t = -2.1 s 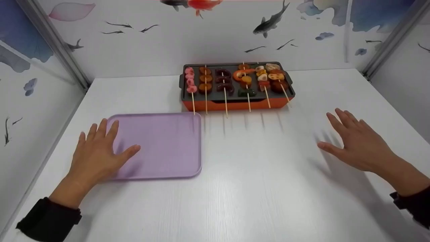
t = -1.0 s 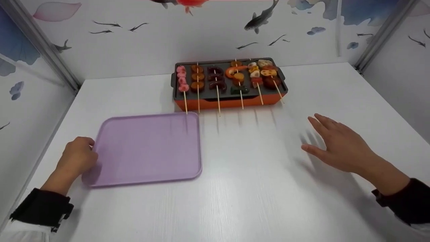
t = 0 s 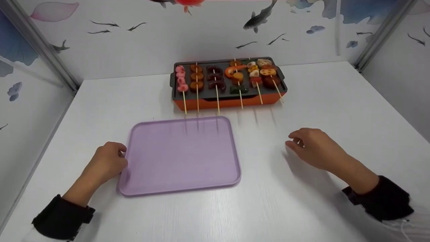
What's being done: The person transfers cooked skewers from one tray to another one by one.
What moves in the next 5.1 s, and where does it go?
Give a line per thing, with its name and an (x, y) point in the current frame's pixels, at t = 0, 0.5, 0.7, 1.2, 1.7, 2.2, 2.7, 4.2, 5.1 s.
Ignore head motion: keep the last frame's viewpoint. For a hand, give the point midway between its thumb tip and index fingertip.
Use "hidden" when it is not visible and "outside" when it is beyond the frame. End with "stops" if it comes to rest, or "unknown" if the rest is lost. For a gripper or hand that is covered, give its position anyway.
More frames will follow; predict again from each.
purple plastic tray: (181, 155) (198, 154) (204, 154) (219, 154) (229, 153) (239, 153) stops
left hand: (128, 157) (146, 155) (153, 155) (166, 158) (178, 154) (188, 157) (190, 158) (188, 155) (188, 154)
right hand: (290, 145) (277, 149) (277, 153) (282, 159) (288, 160) (297, 160) (299, 160) (279, 93) (280, 93)

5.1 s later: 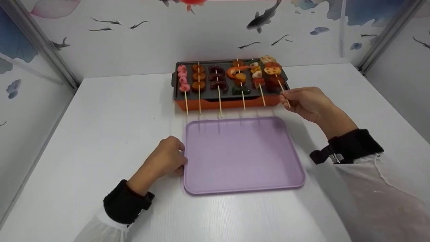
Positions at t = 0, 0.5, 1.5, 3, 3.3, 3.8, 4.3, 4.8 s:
lotus root and mushroom skewer: (274, 74) (285, 86) (286, 145) (281, 149) stops
right hand: (284, 95) (294, 114) (298, 177) (273, 132) (264, 113) (261, 95) stops

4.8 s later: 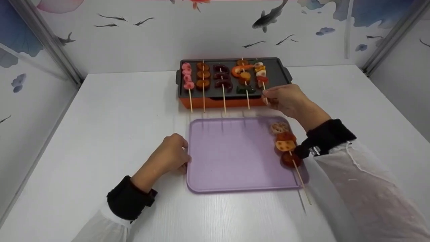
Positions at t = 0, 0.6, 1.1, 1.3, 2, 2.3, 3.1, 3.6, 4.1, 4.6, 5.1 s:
mixed vegetable skewer with white pieces: (262, 77) (273, 72) (277, 107) (276, 121) (272, 145) (271, 148) stops
right hand: (266, 94) (275, 98) (284, 138) (285, 154) (281, 173) (280, 177) (280, 184) (275, 147) (255, 105) (250, 97) (248, 102)

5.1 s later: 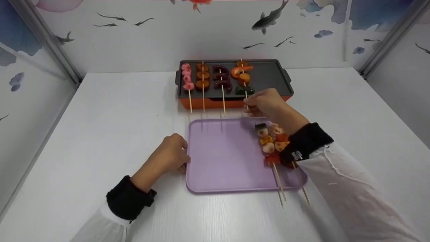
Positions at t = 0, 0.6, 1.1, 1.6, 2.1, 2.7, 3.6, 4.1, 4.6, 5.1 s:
shrimp and green pepper skewer: (245, 79) (252, 79) (254, 91) (256, 118) (254, 139) (253, 147) (253, 152) stops
right hand: (247, 103) (256, 102) (262, 121) (267, 151) (267, 168) (262, 186) (280, 163) (301, 150) (303, 165) (307, 167)

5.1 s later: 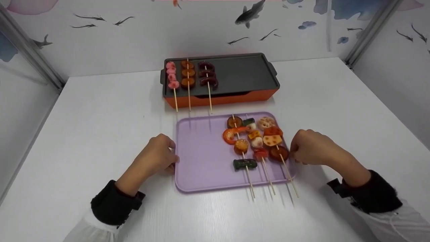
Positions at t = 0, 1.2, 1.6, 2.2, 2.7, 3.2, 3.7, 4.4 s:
dark red octopus tentacle skewer: (208, 81) (208, 81) (209, 80) (212, 79) (215, 77) (220, 98) (216, 129) (217, 146)
left hand: (180, 154) (211, 99) (217, 98) (224, 100) (227, 104) (229, 133) (227, 168) (228, 183)

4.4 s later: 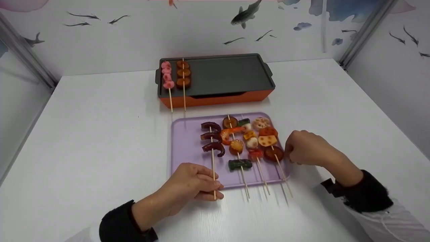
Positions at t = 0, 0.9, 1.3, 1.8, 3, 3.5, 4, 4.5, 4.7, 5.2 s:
skewer of three brown round slices: (183, 82) (183, 82) (183, 82) (183, 82) (188, 79) (197, 76) (199, 90) (197, 112) (197, 125) (194, 153)
left hand: (223, 183) (221, 191) (211, 172) (204, 118) (203, 97) (208, 95) (209, 114) (208, 144) (207, 156) (203, 182)

